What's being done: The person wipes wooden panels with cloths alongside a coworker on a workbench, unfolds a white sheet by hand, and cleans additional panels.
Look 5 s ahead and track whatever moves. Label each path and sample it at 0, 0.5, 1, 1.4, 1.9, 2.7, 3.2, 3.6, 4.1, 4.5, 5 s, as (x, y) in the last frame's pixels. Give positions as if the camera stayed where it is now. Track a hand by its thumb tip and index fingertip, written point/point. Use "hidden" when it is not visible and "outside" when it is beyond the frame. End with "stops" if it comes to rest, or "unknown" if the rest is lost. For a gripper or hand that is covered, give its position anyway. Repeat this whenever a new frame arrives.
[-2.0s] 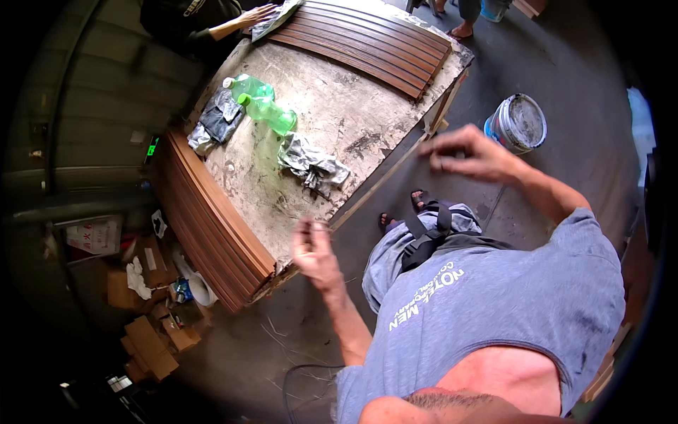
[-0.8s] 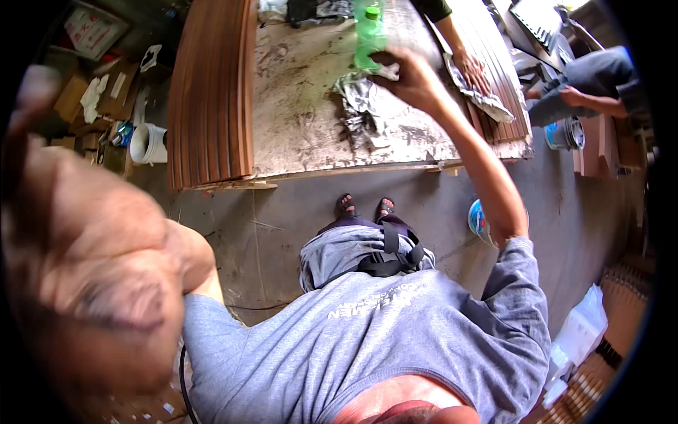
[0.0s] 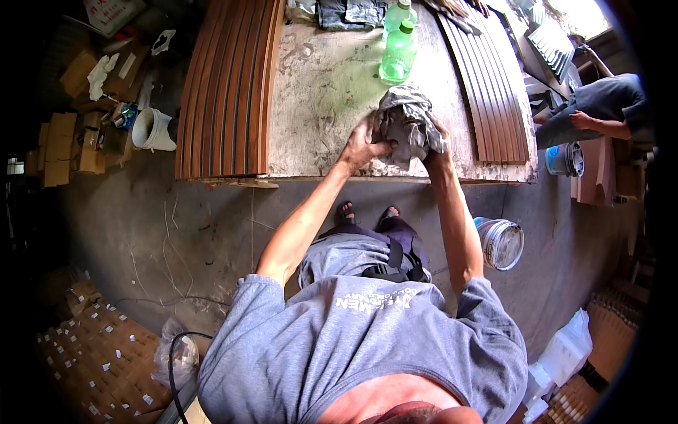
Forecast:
stained grey-white rag: (408, 124) (424, 127) (443, 96) (461, 101) (457, 110) (475, 125) (527, 173) (507, 136) (503, 115) (485, 58) (501, 128)
left hand: (390, 141)/(375, 111) (379, 119)/(376, 99) (457, 101)/(416, 71) (463, 90)/(450, 64) (423, 100)/(432, 93) (483, 149)/(495, 125) (461, 140)/(463, 124) (468, 141)/(475, 118) (467, 141)/(474, 118) (468, 146)/(475, 121) (466, 147)/(474, 122)
right hand: (430, 112)/(415, 105) (453, 131)/(446, 131) (469, 110)/(444, 88) (473, 107)/(466, 104) (476, 87)/(471, 87) (504, 137)/(476, 110) (548, 177)/(531, 155) (482, 124)/(496, 107) (495, 131)/(503, 113) (482, 67)/(482, 45) (501, 138)/(503, 112)

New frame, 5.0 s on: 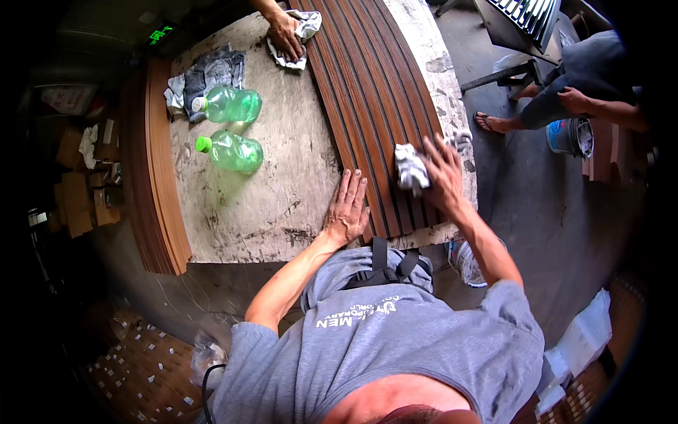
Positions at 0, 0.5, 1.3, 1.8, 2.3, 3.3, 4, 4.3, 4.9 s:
stained grey-white rag: (422, 164) (404, 99) (397, 157) (463, 232) (420, 236) (262, 204) (262, 194) stops
left hand: (362, 205)/(364, 177) (365, 206)/(364, 176) (349, 189)/(339, 168) (354, 187)/(348, 166) (343, 190)/(342, 176) (246, 188)/(242, 182) (247, 183)/(238, 181) (247, 182)/(238, 181) (243, 177)/(235, 174)
right hand: (423, 176)/(420, 143) (384, 116)/(372, 91) (378, 196)/(356, 179) (483, 222)/(472, 204) (410, 225)/(418, 203) (382, 201)/(392, 182) (392, 203)/(398, 185) (408, 196)/(416, 180) (457, 194)/(472, 183)

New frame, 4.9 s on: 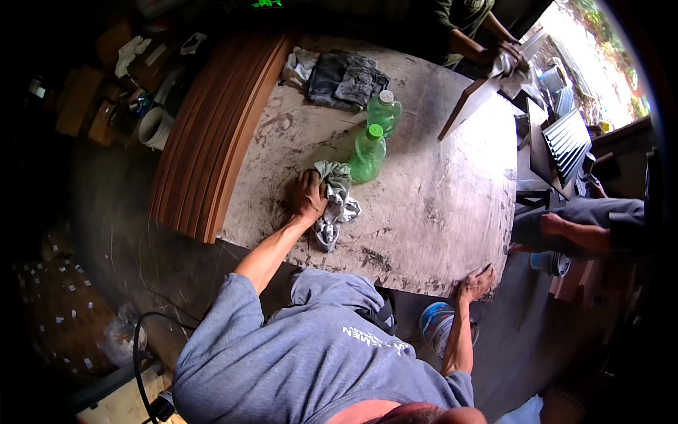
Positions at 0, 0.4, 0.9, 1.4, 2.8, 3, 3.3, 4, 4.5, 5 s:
stained grey-white rag: (335, 202) (325, 206) (322, 198) (313, 194) (329, 196) (311, 194) (316, 190) (318, 188) (312, 187) (321, 195)
left hand: (324, 181)/(317, 174) (324, 182)/(318, 176) (318, 180)/(310, 170) (310, 175)/(306, 162) (323, 176)/(315, 162) (308, 177)/(297, 163) (313, 170)/(302, 156) (314, 168)/(304, 157) (308, 166)/(299, 155) (315, 176)/(307, 167)
right hand: (479, 269)/(491, 264) (478, 270)/(491, 264) (471, 267)/(487, 262) (470, 264)/(485, 261) (474, 273)/(484, 269) (463, 253)/(478, 248) (470, 264)/(485, 260) stops

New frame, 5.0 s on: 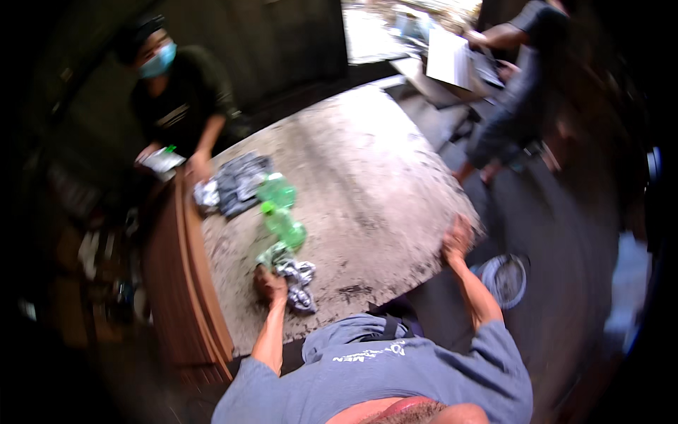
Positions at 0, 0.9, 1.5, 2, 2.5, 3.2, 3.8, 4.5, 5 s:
stained grey-white rag: (289, 276) (287, 275) (287, 275) (286, 273) (286, 277) (314, 315) (400, 281) (406, 220) (355, 166)
left hand: (274, 265)/(265, 263) (271, 263)/(261, 260) (270, 264)/(262, 263) (268, 262)/(255, 257) (263, 274)/(258, 270) (299, 327)/(289, 317) (367, 295)/(361, 281) (402, 245)/(385, 235) (403, 257)/(388, 240)
right hand: (449, 228)/(457, 212) (447, 228)/(456, 214) (447, 228)/(456, 213) (445, 229)/(455, 214) (452, 223)/(460, 209) (391, 304)/(386, 277) (407, 256)/(384, 258) (405, 231)/(398, 212) (356, 170)/(344, 159)

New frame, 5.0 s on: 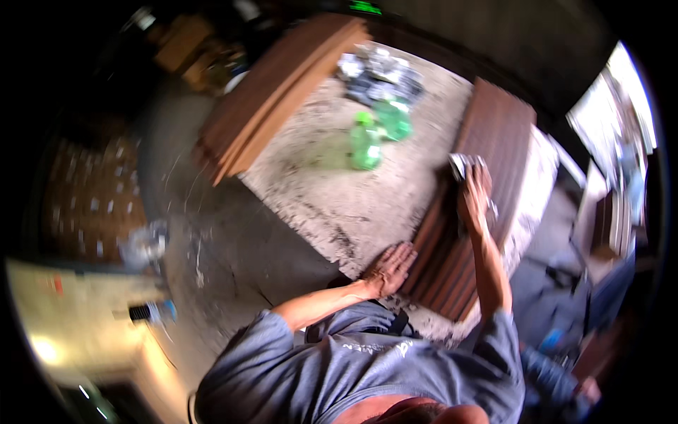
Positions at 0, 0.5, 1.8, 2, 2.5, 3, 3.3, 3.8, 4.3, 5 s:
stained grey-white rag: (469, 178) (495, 110) (511, 145) (500, 179) (455, 265) (487, 172) (433, 276) (414, 238) (422, 213) (406, 246)
left hand: (404, 272)/(413, 250) (394, 285)/(405, 262) (394, 274)/(404, 255) (396, 269)/(406, 250) (426, 248)/(430, 225) (421, 247)/(428, 223) (406, 250)/(414, 230) (374, 264)/(370, 244) (373, 259)/(368, 241) (371, 262)/(364, 243)
right hand: (466, 181)/(469, 162) (490, 95)/(498, 85) (513, 137)/(519, 125) (501, 179)/(510, 162) (454, 273)/(463, 248) (486, 174)/(496, 154) (432, 284)/(438, 262) (412, 233)/(413, 210) (417, 208)/(417, 188) (408, 236)/(398, 222)

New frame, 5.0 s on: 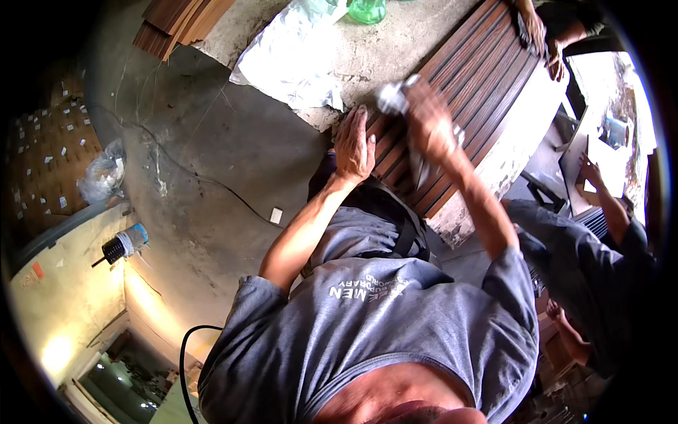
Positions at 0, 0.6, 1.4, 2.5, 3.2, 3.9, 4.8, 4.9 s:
stained grey-white rag: (415, 117) (421, 119) (461, 139) (423, 139) (400, 153) (411, 121) (424, 169) (426, 164)
left hand: (372, 132)/(365, 108) (355, 122)/(358, 105) (398, 119)/(408, 96) (385, 113)/(387, 93) (380, 110)/(379, 88) (382, 102)/(385, 83) (392, 119)/(405, 100) (392, 119)/(405, 100)
right hand: (418, 106)/(407, 87) (424, 119)/(421, 96) (469, 148)/(483, 127) (426, 138)/(429, 118) (406, 148)/(398, 123) (414, 127)/(424, 106) (423, 191)/(438, 173) (428, 183)/(443, 165)

